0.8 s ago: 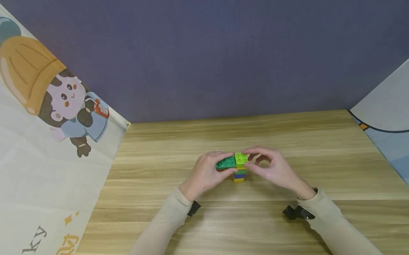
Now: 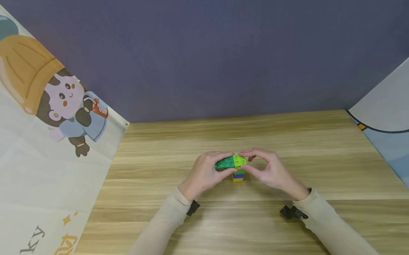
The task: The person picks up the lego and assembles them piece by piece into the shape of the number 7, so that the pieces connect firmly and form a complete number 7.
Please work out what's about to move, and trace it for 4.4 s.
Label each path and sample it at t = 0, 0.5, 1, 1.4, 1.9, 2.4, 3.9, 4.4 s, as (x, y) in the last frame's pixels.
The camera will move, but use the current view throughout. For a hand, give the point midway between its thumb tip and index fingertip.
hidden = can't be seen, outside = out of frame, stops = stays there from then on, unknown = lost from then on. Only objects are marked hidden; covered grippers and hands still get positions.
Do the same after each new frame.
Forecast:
multicolored lego number 7: (235, 165) (235, 164) (235, 164) (234, 166) (234, 166) (234, 165) (238, 159) (237, 156)
left hand: (237, 164) (238, 162) (227, 164) (222, 168) (222, 168) (223, 166) (223, 153) (222, 148)

